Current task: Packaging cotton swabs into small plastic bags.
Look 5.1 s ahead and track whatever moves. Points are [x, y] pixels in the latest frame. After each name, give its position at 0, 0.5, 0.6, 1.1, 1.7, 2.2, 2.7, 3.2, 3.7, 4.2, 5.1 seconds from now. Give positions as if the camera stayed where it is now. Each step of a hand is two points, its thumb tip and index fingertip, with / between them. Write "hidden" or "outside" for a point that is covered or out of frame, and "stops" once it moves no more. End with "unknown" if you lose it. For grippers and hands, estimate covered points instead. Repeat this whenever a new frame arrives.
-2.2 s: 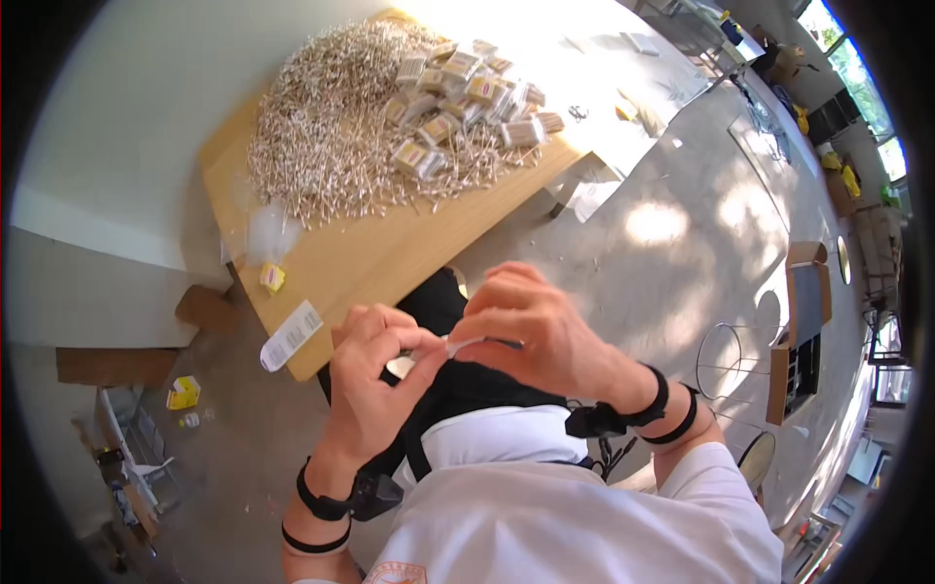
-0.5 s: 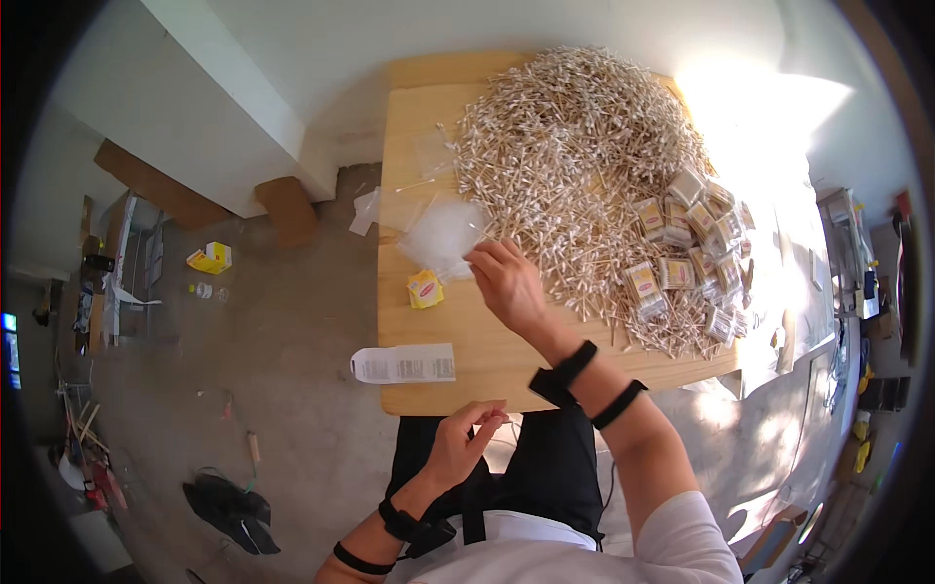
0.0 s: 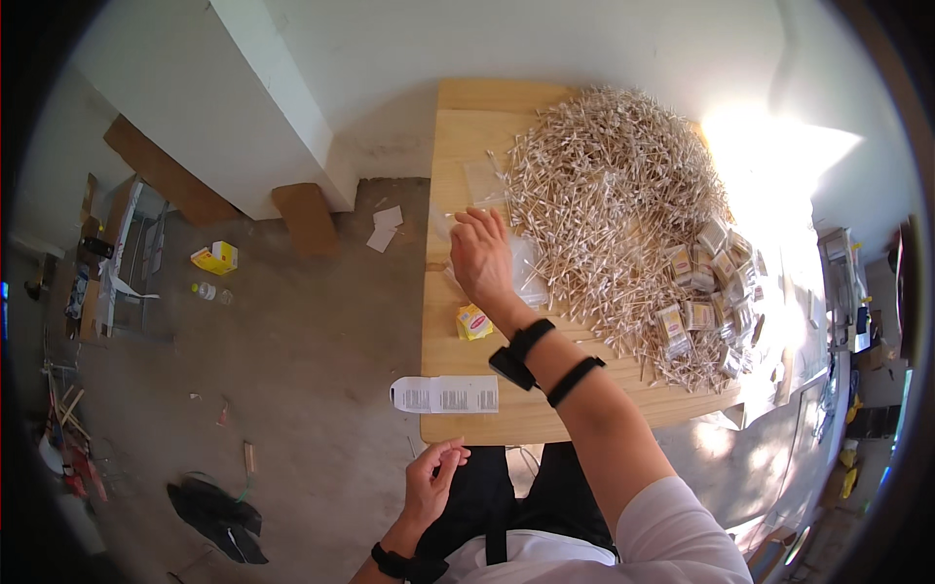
small clear plastic bag: [447, 226] [441, 429] [430, 444] [438, 503] [402, 465] [413, 446] [396, 445] [378, 373] [380, 384] [376, 372] [400, 383]
left hand: [457, 453]/[462, 442] [427, 425]/[404, 388] [417, 442]/[394, 405] [442, 512]/[432, 501] [434, 479]/[417, 473] [426, 464]/[420, 459] [408, 462]/[404, 461] [385, 374]/[382, 380] [403, 391]/[391, 384] [390, 390]/[395, 386] [410, 391]/[419, 400]
right hand: [450, 241]/[454, 231] [484, 433]/[467, 421] [471, 448]/[461, 450] [438, 493]/[441, 497] [431, 469]/[436, 463] [433, 454]/[437, 454] [423, 453]/[422, 450] [443, 424]/[439, 405] [431, 366]/[428, 350] [416, 367]/[409, 360] [427, 357]/[427, 348]

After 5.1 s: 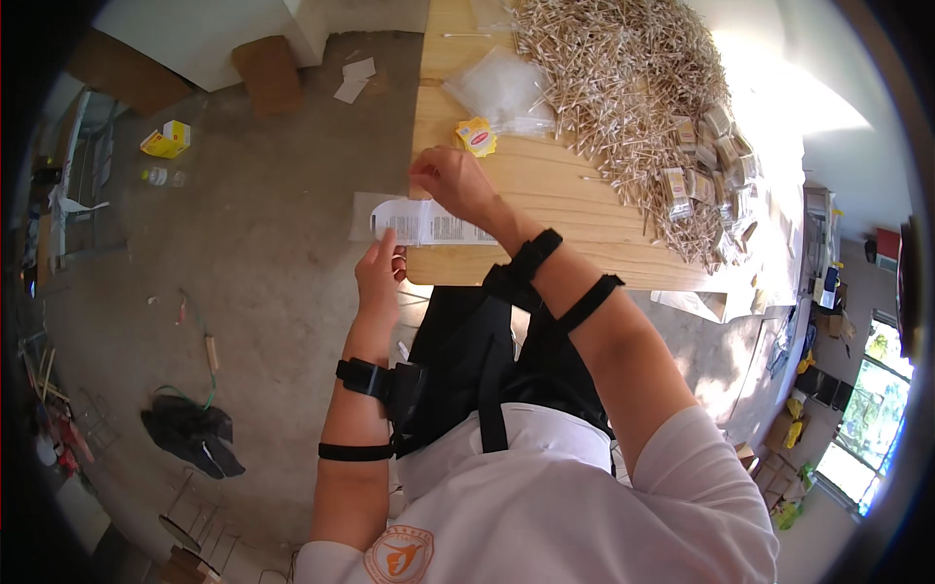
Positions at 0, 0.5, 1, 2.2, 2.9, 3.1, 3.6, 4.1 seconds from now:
left hand: [392, 231]/[401, 242] [393, 233]/[400, 243] [388, 228]/[400, 235] [451, 282]/[455, 277] [465, 304]/[472, 298] [463, 299]/[470, 294] [450, 295]/[456, 288] [466, 292]/[472, 285]
right hand: [413, 188]/[414, 179] [422, 242]/[433, 245] [425, 231]/[429, 232] [530, 138]/[525, 121] [570, 125]/[587, 118] [579, 123]/[579, 127] [604, 159]/[606, 151] [589, 205]/[594, 194]

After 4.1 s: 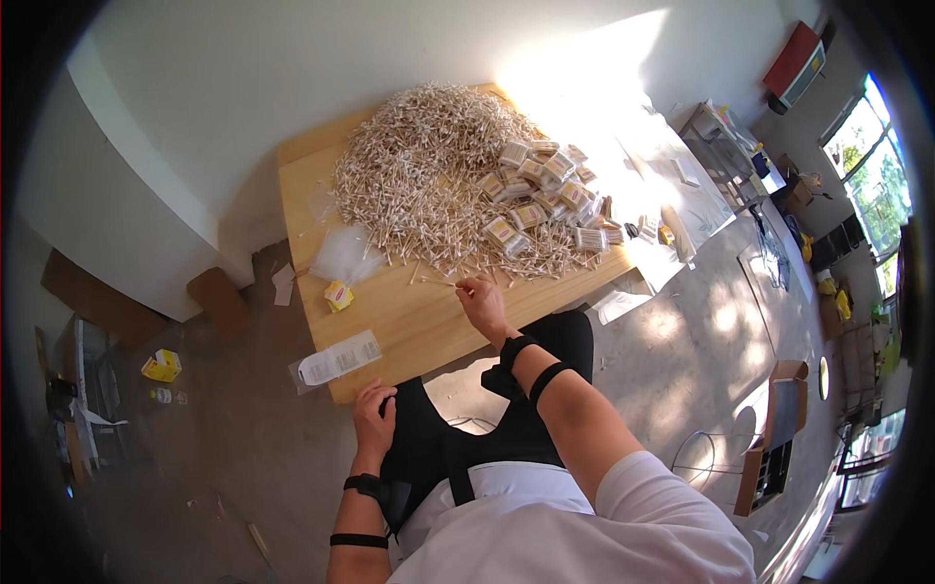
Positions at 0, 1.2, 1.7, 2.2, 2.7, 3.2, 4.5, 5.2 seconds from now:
left hand: [392, 400]/[394, 393] [426, 340]/[421, 335] [423, 347]/[415, 343] [409, 353]/[395, 332] [406, 340]/[404, 337] [418, 346]/[411, 334] [431, 347]/[418, 318] [429, 348]/[421, 325]
right hand: [457, 293]/[458, 282] [442, 310]/[441, 306] [442, 311]/[450, 307] [441, 287]/[441, 285] [452, 333]/[453, 330] [454, 296]/[457, 294] [456, 285]/[465, 283] [446, 294]/[447, 289]

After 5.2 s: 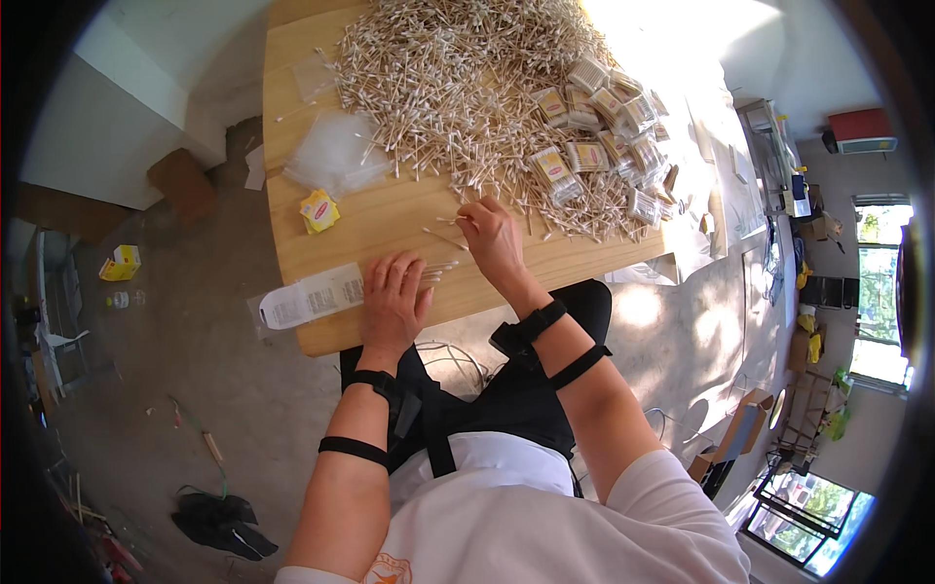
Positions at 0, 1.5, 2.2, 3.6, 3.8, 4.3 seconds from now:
right hand: [459, 225]/[462, 218] [466, 217]/[462, 215] [469, 231]/[472, 231] [461, 247]/[465, 241] [457, 243]/[460, 237] [471, 232]/[481, 232]

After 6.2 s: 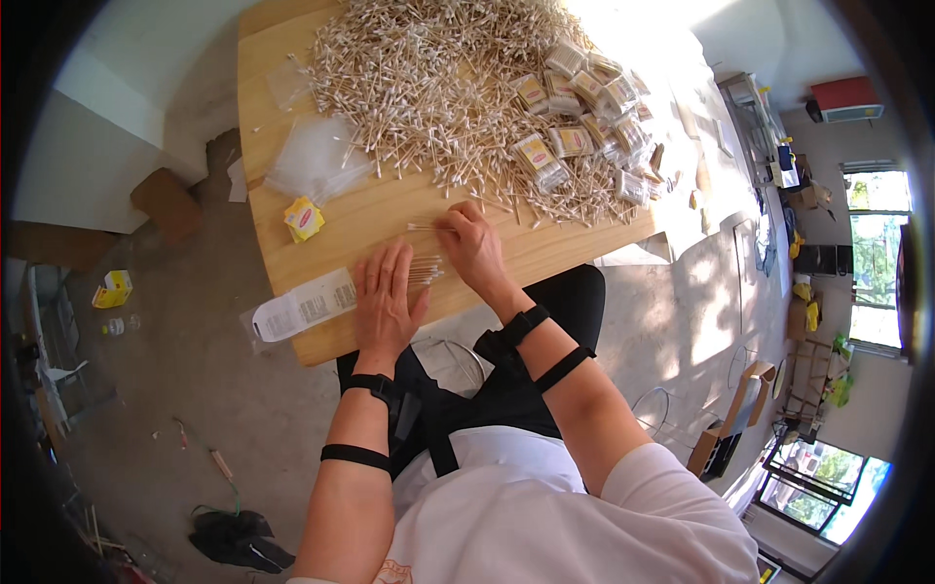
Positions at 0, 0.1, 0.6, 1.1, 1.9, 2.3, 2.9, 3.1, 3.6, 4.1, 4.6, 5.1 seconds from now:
bunch of wooden cotton swabs: [415, 272] [413, 269] [415, 270] [415, 269] [415, 264] [410, 264] [411, 260] [412, 256] [407, 258] [403, 258] [403, 257] [390, 267]
left hand: [423, 290]/[407, 246] [423, 290]/[404, 245] [419, 290]/[405, 249] [421, 289]/[407, 250] [422, 292]/[400, 242] [420, 290]/[397, 240] [404, 280]/[379, 214] [413, 272]/[376, 217] [375, 248]/[352, 218] [376, 244]/[358, 214] [366, 249]/[353, 218] [369, 252]/[354, 224]
right hand: [439, 233]/[440, 224] [427, 252]/[427, 244] [452, 238]/[461, 238] [482, 235]/[487, 232] [460, 204]/[469, 206] [456, 229]/[459, 227] [473, 260]/[470, 251] [473, 247]/[470, 234] [444, 232]/[439, 213] [430, 234]/[422, 216] [445, 232]/[435, 212] [408, 242]/[396, 229]

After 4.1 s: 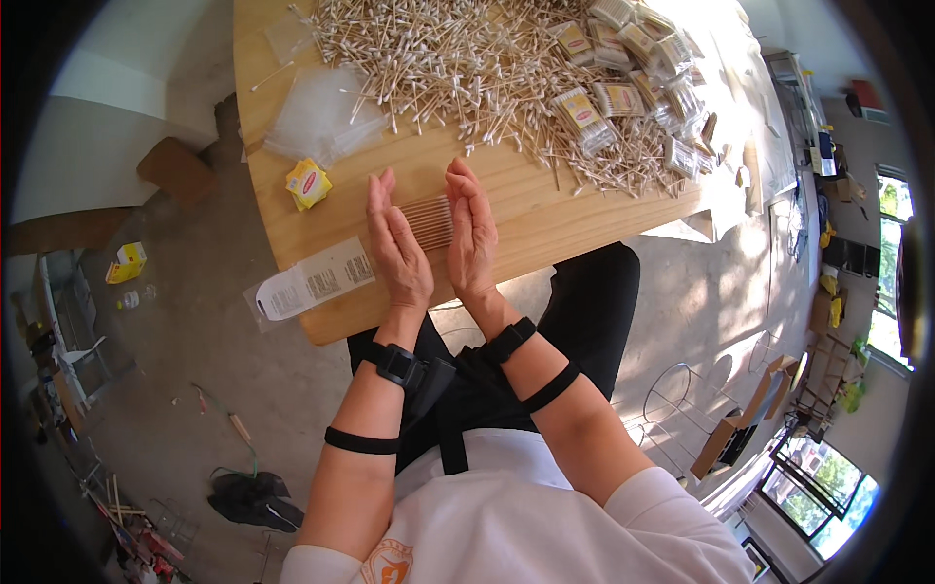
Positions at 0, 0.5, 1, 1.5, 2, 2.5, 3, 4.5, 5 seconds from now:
bunch of wooden cotton swabs: [425, 225] [425, 223] [411, 234] [347, 268] [350, 263] [347, 265] [338, 265] [328, 269] [326, 274]
left hand: [394, 209]/[373, 174] [382, 216]/[367, 179] [385, 218]/[368, 186] [313, 261]/[295, 233] [313, 325]/[281, 296] [382, 305]/[330, 251] [324, 284]/[312, 289] [273, 307]/[257, 312] [285, 289]/[294, 280]
right hand: [458, 197]/[448, 176] [474, 195]/[464, 172] [432, 206]/[418, 191] [371, 240]/[352, 222] [362, 287]/[339, 244] [356, 282]/[334, 244] [361, 278]/[336, 245] [332, 294]/[317, 250] [335, 290]/[323, 246]

